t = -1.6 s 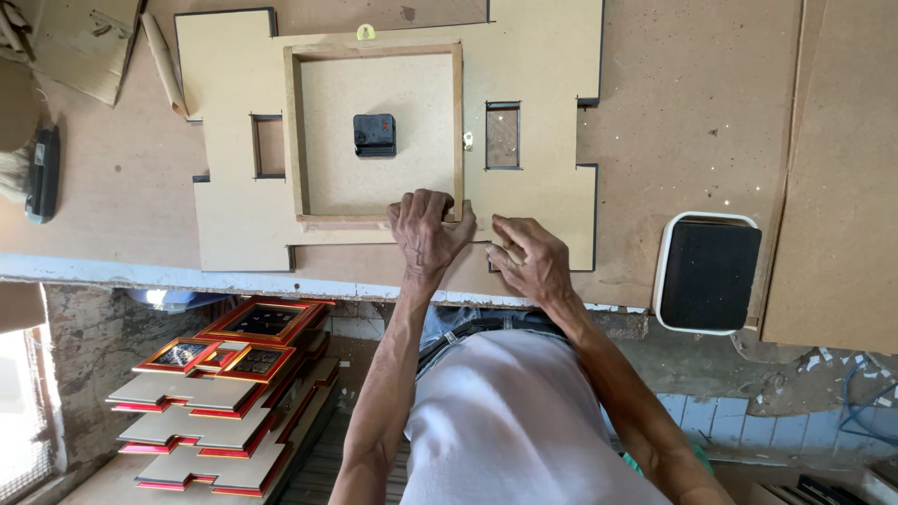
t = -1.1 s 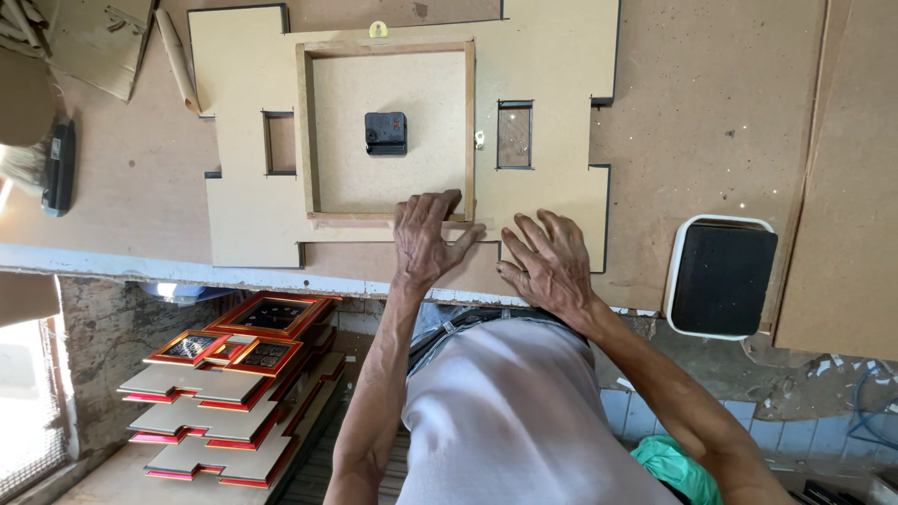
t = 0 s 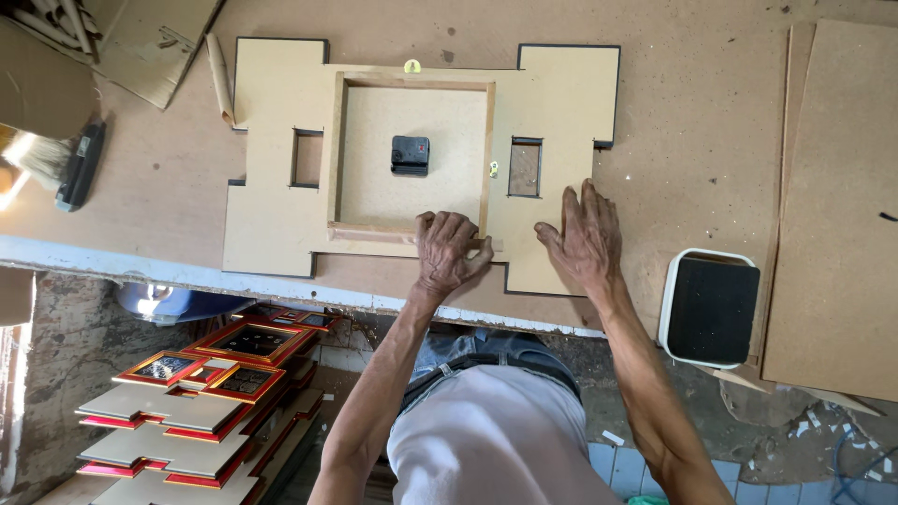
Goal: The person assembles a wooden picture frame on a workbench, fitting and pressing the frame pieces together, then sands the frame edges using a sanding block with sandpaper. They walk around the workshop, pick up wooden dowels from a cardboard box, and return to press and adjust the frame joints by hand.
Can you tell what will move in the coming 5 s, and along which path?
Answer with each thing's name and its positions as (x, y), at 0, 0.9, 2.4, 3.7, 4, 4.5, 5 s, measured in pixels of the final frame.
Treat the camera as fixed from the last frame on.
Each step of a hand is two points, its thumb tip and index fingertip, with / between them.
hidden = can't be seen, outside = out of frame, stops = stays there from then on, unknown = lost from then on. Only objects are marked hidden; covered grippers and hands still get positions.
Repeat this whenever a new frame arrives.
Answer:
red and gold wall clock with board backing: (414, 160) (469, 151) (436, 142) stops
curled brown paper tape strip: (220, 79) outside (641, 341) (652, 307) (673, 287) (681, 286) (683, 280)
left hand: (490, 238)/(472, 236) (255, 12)/outside (632, 341)/(636, 336) (677, 330)/(659, 323) (694, 303)/(680, 296) (694, 290)/(705, 278) (693, 290)/(709, 275)
right hand: (535, 224)/(571, 185) (483, 335)/(509, 309) (634, 372)/(650, 355) (626, 377)/(636, 362) (663, 350)/(666, 340) (671, 325)/(679, 334) (616, 333)/(666, 306)

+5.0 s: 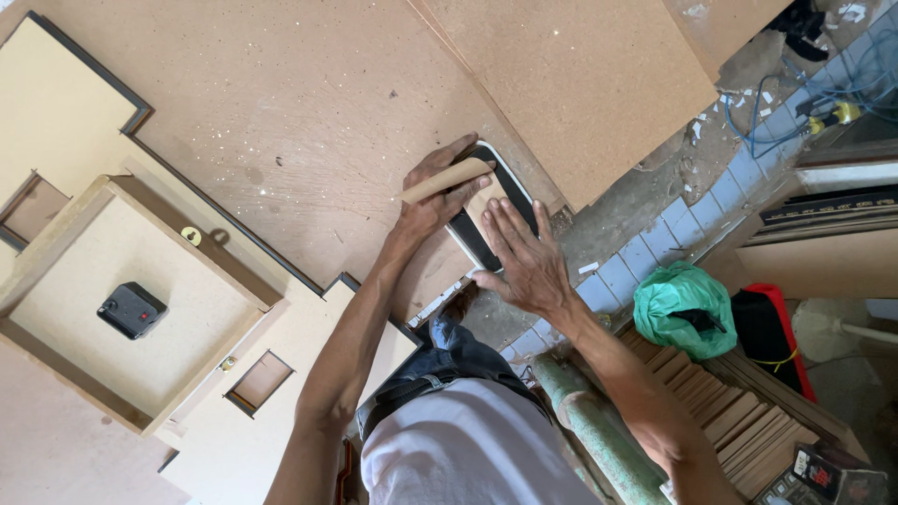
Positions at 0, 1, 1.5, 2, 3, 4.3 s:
curled brown paper tape strip: (473, 187) (467, 156) (446, 143) (461, 168) (440, 153) (490, 255)
left hand: (489, 185)/(488, 161) (477, 145)/(478, 131) (387, 80)/(388, 67) (513, 271)/(510, 201) (501, 260)/(487, 174) (470, 250)/(461, 178)
right hand: (475, 271)/(486, 214) (446, 265)/(472, 184) (464, 285)/(481, 216) (522, 247)/(521, 230) (478, 222)/(488, 224) (521, 322)/(523, 317)

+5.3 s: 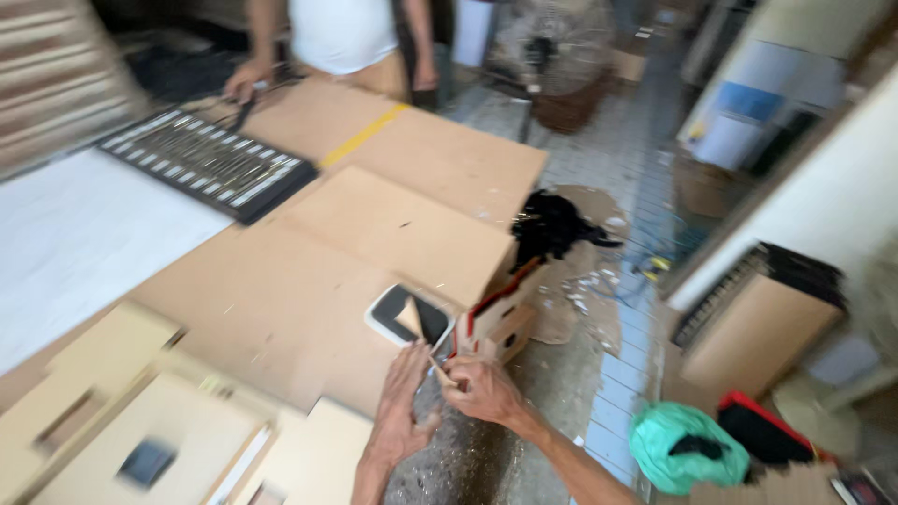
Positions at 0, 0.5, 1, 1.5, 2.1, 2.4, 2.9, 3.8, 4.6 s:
curled brown paper tape strip: (425, 344) outside outside outside outside outside outside outside outside
left hand: (434, 411)/(423, 346) outside outside outside outside outside outside outside outside
right hand: (450, 390)/(453, 391) (361, 482)/(364, 470) (283, 449)/(286, 437) (283, 431)/(293, 424) (294, 423)/(300, 416) (289, 424)/(294, 419) (280, 426)/(289, 415) outside (266, 470)/(261, 449)

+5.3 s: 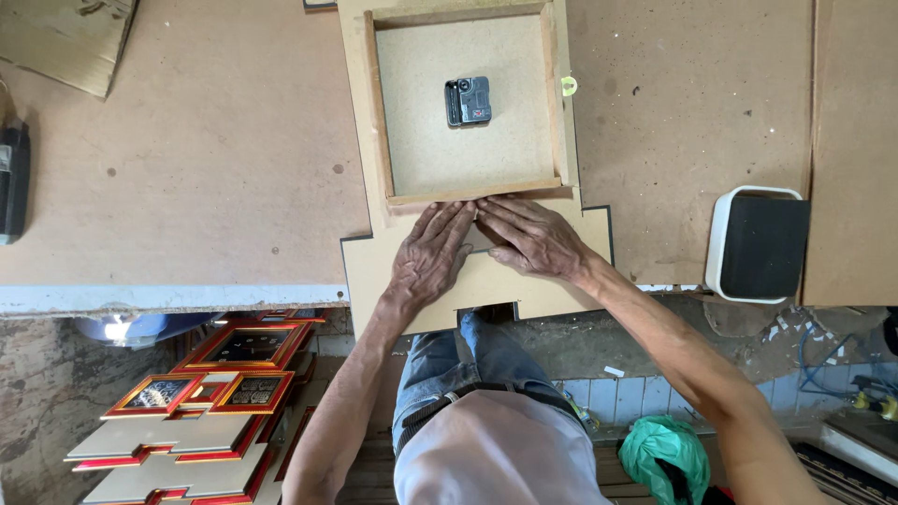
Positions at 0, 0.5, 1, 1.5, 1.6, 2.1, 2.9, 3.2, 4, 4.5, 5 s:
red and gold wall clock with board backing: (467, 109) (467, 109) (467, 109) (467, 109) (467, 109) (467, 109) (459, 115) (485, 193) (462, 224) (643, 363) outside
curled brown paper tape strip: (474, 201) (483, 201) (461, 218) (458, 220) (459, 219) (456, 216) (456, 216) (506, 294) (450, 389) hidden hidden
left hand: (469, 251)/(470, 210) (414, 247)/(388, 212) (537, 215)/(534, 181) (533, 204)/(526, 175) (534, 194)/(525, 164) (515, 169)/(512, 152) (375, 181)/(359, 143) (420, 260)/(398, 229) (352, 307)/(377, 299) (500, 374)/(546, 377) outside
right hand: (492, 254)/(483, 215) (561, 243)/(563, 205) (533, 257)/(533, 233) (580, 220)/(593, 199) (578, 231)/(591, 207) (509, 210)/(537, 176) (512, 203)/(524, 191) (515, 330)/(539, 283) (405, 414)/(430, 370) outside outside

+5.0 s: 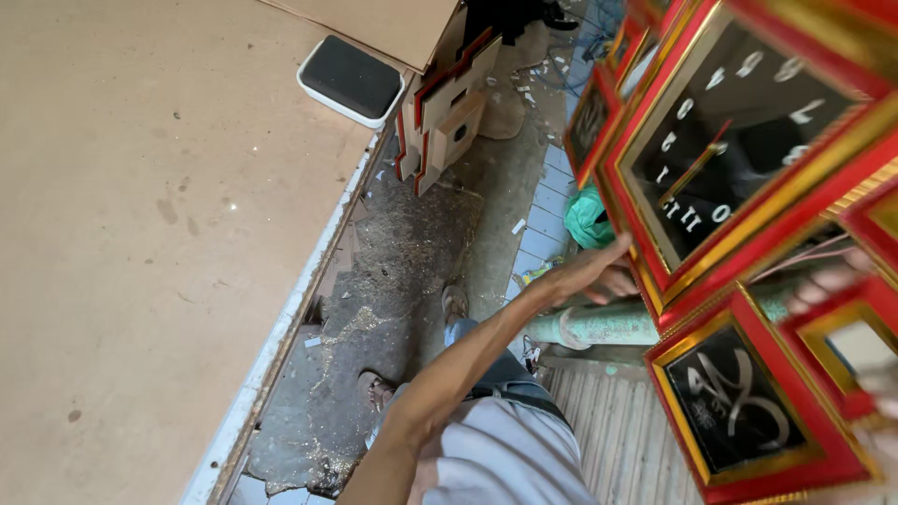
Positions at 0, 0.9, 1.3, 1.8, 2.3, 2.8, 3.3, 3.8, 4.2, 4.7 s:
red and gold wall clock with board backing: (730, 154) (503, 151) (491, 132) (483, 99) (462, 111) stops
red and gold wall clock with board backing: outside outside outside outside outside outside outside outside (277, 472) (141, 340)
left hand: (625, 236)/(638, 268) (426, 349)/(428, 361) (441, 338)/(441, 350) (430, 361)/(431, 368) (404, 488)/(400, 486) outside outside outside outside outside
right hand: (888, 313)/(878, 318) (505, 174)/(484, 170) (495, 148)/(472, 155) (479, 125)/(470, 116) (403, 363)/(387, 364) outside outside outside (276, 233)/(273, 244) (228, 192)/(236, 190)

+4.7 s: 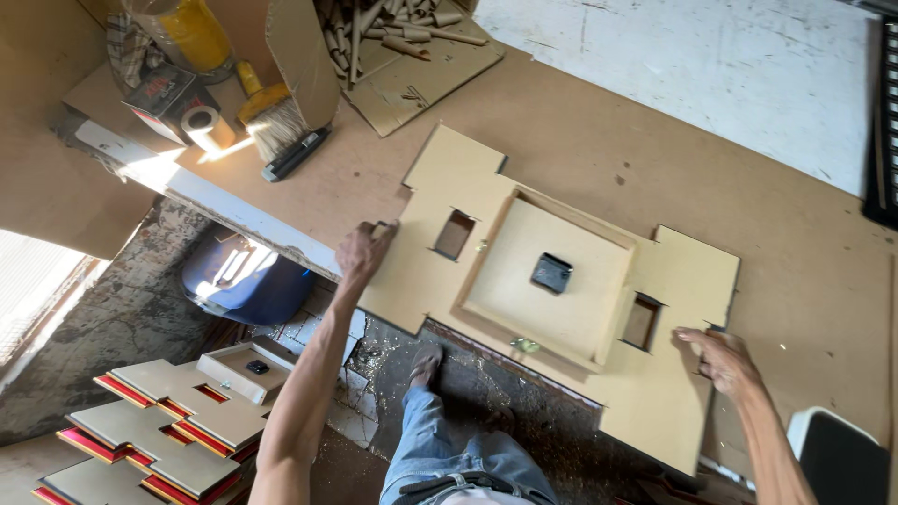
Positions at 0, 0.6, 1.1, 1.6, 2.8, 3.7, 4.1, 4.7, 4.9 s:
curled brown paper tape strip: hidden hidden (410, 60) (624, 308) (753, 488) (774, 496) (772, 504) (763, 488) (774, 488)
left hand: (399, 225)/(376, 231) (370, 59)/(363, 39) (426, 65)/(411, 48) (588, 300)/(615, 271) (751, 485)/(767, 489) (771, 489)/(794, 500) (763, 481)/(784, 492) (755, 501)/(767, 476) (789, 493)/(797, 476)
right hand: (677, 332)/(678, 336) (679, 362)/(689, 354) (667, 402)/(680, 390) (626, 361)/(672, 321) outside (777, 501)/outside outside outside outside

